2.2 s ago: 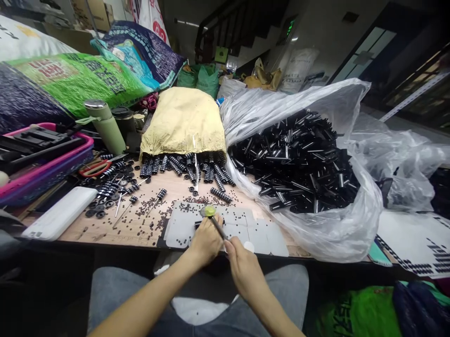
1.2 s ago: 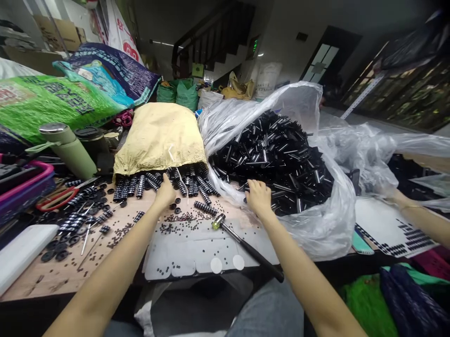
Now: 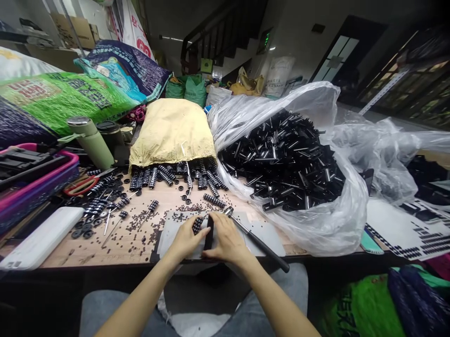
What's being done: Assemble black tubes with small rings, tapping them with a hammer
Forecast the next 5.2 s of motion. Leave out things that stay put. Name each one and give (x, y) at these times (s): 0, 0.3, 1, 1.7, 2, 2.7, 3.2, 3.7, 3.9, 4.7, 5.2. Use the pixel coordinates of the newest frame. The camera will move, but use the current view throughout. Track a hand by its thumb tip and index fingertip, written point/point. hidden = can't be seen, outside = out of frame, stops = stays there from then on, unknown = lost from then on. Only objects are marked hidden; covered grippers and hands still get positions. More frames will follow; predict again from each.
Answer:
small hammer with yellow-green head and black handle: (255, 239) (255, 239) (255, 239) (255, 239) (255, 239) (254, 238) (254, 245) (216, 259) (228, 241) (253, 240) (253, 240)
black plastic tube: (210, 233) (212, 235) (211, 243) (205, 240) (204, 240) (208, 232) (208, 235) (204, 241) hidden hidden hidden
stack of small black rings on a pin: (197, 226) (189, 236) (188, 238) (200, 244) (200, 244) hidden hidden hidden hidden hidden hidden
stack of small black rings on a pin: hidden hidden hidden hidden hidden hidden hidden hidden hidden (163, 191) (211, 231)
left hand: (207, 229)/(204, 224) (189, 239)/(189, 230) (193, 212)/(200, 209) (209, 219)/(210, 223) (208, 220)/(213, 222) (205, 233)/(211, 221) (204, 237)/(214, 227) (218, 248)/(220, 227) (218, 241)/(221, 233) (170, 195)/(167, 193) (221, 211)/(218, 217)
right hand: (206, 256)/(209, 214) (206, 255)/(215, 213) (203, 273)/(213, 218) (204, 262)/(208, 215) (201, 259)/(208, 216) (252, 239)/(251, 248) (250, 248)/(249, 259) (216, 259)/(218, 269) (226, 244)/(228, 255) (258, 194)/(254, 193) (228, 229)/(221, 224)

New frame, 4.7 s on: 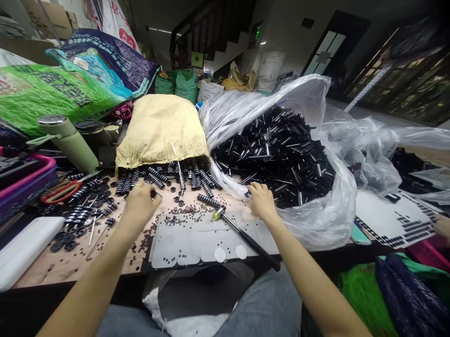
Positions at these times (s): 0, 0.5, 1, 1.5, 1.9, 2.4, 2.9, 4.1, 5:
small hammer with yellow-green head and black handle: (246, 238) (246, 238) (246, 238) (246, 238) (246, 238) (243, 234) (225, 250) (240, 240) (247, 241)
black plastic tube: hidden (218, 215) (209, 223) (200, 242) (195, 244) (193, 238) (187, 242) hidden hidden
stack of small black rings on a pin: (153, 194) (204, 234) (199, 221) (193, 244) (191, 248) hidden hidden hidden hidden
black plastic tube: hidden hidden (232, 212) (232, 212) (232, 212) (232, 212) (232, 212) (232, 212) (204, 235)
left hand: (161, 198)/(158, 196) (215, 212)/(212, 219) (209, 216)/(209, 215) (199, 218)/(205, 218) (200, 226)/(204, 225) (193, 243)/(201, 233) (207, 255)/(205, 232) (159, 184)/(164, 184) (207, 226)/(201, 228)
right hand: (252, 192)/(248, 191) (222, 230)/(215, 226) (207, 241)/(210, 201) (194, 275)/(203, 215) (191, 265)/(199, 220) (238, 223)/(241, 227) (223, 249)/(221, 252) (230, 231)/(233, 234) (199, 248)/(206, 204)

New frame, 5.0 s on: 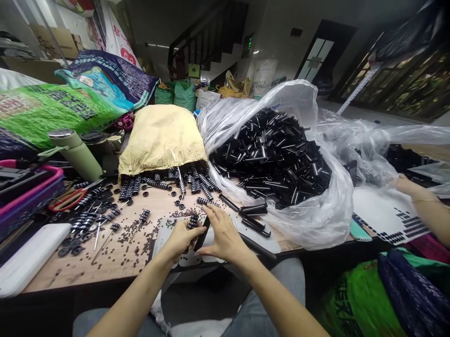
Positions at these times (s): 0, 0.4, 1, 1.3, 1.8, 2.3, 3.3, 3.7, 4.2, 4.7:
small hammer with yellow-green head and black handle: (246, 240) (246, 240) (246, 240) (246, 240) (246, 240) (240, 234) (204, 265) (227, 231) (231, 229) (237, 230)
black plastic tube: (202, 234) (201, 235) (199, 245) (198, 247) (197, 245) (202, 238) (194, 246) (210, 258) hidden hidden
stack of small black rings on a pin: (192, 225) (189, 227) (192, 246) (194, 249) (194, 247) hidden hidden hidden hidden hidden
left hand: (206, 226)/(201, 229) (198, 220)/(196, 224) (197, 221)/(202, 222) (203, 224)/(205, 224) (203, 227)/(206, 228) (196, 243)/(208, 233) (216, 251)/(213, 226) (209, 251)/(213, 237) (128, 190)/(126, 190) (180, 231)/(187, 220)
right hand: (200, 248)/(204, 205) (196, 256)/(207, 214) (195, 271)/(201, 219) (197, 269)/(201, 220) (196, 263)/(204, 221) (236, 231)/(239, 233) (211, 264)/(212, 270) (228, 232)/(233, 236) (230, 228)/(234, 231) (234, 205)/(232, 206)

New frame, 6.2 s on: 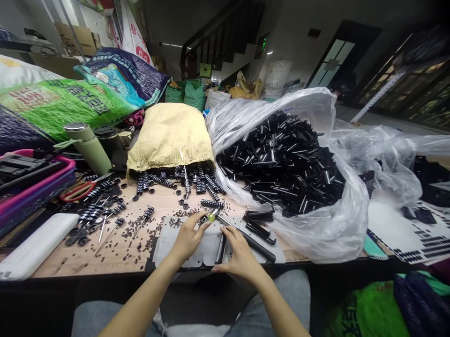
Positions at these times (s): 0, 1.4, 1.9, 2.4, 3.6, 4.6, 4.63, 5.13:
small hammer with yellow-green head and black handle: (243, 237) (243, 237) (243, 237) (243, 237) (204, 267) (246, 246) stops
black plastic tube: (221, 248) (220, 251) (202, 248) (199, 245) (189, 248) hidden hidden hidden
stack of small black rings on a pin: (200, 223) (200, 235) (195, 249) (195, 246) hidden hidden hidden hidden
black plastic tube: (261, 233) (261, 233) (261, 233) (261, 233) (261, 233) (254, 229) (254, 230) (212, 236)
stack of small black rings on a pin: hidden hidden hidden hidden hidden (172, 198) (170, 202) (200, 228)
left hand: (207, 221)/(208, 213) (200, 218)/(205, 215) (205, 221)/(208, 226) (204, 227)/(208, 225) (207, 250)/(210, 232) (177, 200)/(174, 198) (177, 204)/(174, 201) (212, 227)/(208, 229)
right hand: (215, 273)/(221, 229) (208, 275)/(227, 228) (191, 281)/(207, 220) (194, 264)/(205, 222) (206, 259)/(208, 268) (260, 234)/(256, 232) (260, 234)/(256, 234) (216, 230)/(215, 233)

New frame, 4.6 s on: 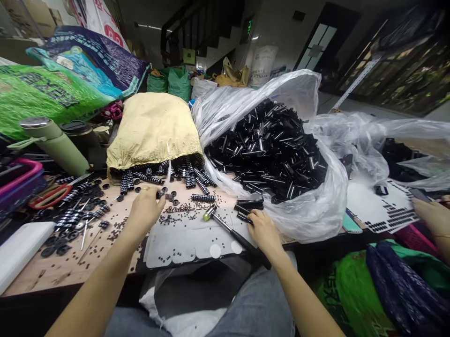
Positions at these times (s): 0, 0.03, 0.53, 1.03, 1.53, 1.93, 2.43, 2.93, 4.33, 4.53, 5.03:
small hammer with yellow-green head and black handle: (236, 236) (236, 236) (236, 236) (236, 236) (236, 236) (236, 236) (236, 236) (238, 227) (234, 225) (235, 225) (239, 230)
black plastic tube: (245, 218) (245, 219) (201, 231) (208, 230) (194, 241) (189, 244) (190, 242) (191, 235) hidden hidden hidden
stack of small black rings on a pin: (160, 195) (157, 199) (190, 223) (183, 225) (187, 241) (186, 246) (188, 245) hidden hidden hidden hidden
black plastic tube: (244, 211) (244, 211) (244, 211) (244, 211) (244, 211) (244, 211) (244, 211) (244, 211) (244, 211) (244, 211) (225, 212)
left hand: (165, 197)/(162, 195) (165, 201)/(162, 198) (202, 221)/(199, 223) (188, 224)/(191, 216) (190, 219)/(196, 218) (194, 220)/(199, 219) (195, 222)/(201, 224) (188, 237)/(199, 227) (153, 182)/(160, 179) (155, 181)/(160, 182) (203, 208)/(201, 211)
right hand: (251, 222)/(247, 221) (251, 222)/(248, 222) (207, 223)/(206, 226) (203, 236)/(209, 221) (188, 272)/(197, 215) (185, 275)/(193, 216) (192, 263)/(195, 216) (238, 222)/(242, 223) (232, 225)/(236, 227) (231, 224)/(235, 226) (229, 217)/(227, 221)

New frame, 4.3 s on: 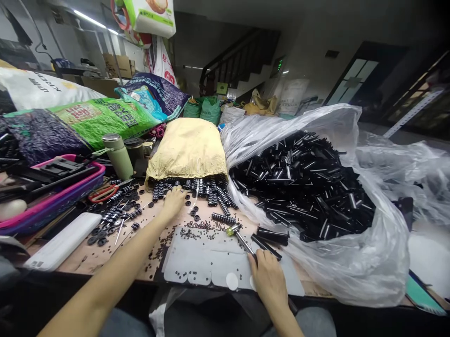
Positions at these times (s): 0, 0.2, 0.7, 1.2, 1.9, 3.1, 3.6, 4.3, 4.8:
small hammer with yellow-green head and black handle: (254, 256) (254, 256) (260, 262) (260, 262) (260, 262) (252, 282) (238, 271) (264, 259) (265, 263)
black plastic tube: (266, 247) (266, 247) (245, 237) (227, 261) (214, 266) (214, 253) (214, 246) hidden hidden
stack of small black rings on a pin: hidden hidden (215, 228) (204, 257) (207, 268) hidden hidden hidden hidden
left hand: (179, 195)/(186, 192) (181, 194)/(185, 195) (225, 228)/(222, 231) (216, 239)/(216, 236) (217, 240)/(220, 245) (213, 260)/(221, 247) (216, 261)/(223, 246) (202, 196)/(199, 198) (208, 242)/(203, 239)
right hand: (251, 254)/(255, 259) (251, 254)/(254, 257) (250, 244)/(247, 249) (221, 288)/(232, 236) (201, 307)/(220, 238) (253, 284)/(253, 296) (238, 276)/(237, 284) (265, 253)/(264, 252) (271, 237)/(268, 241)

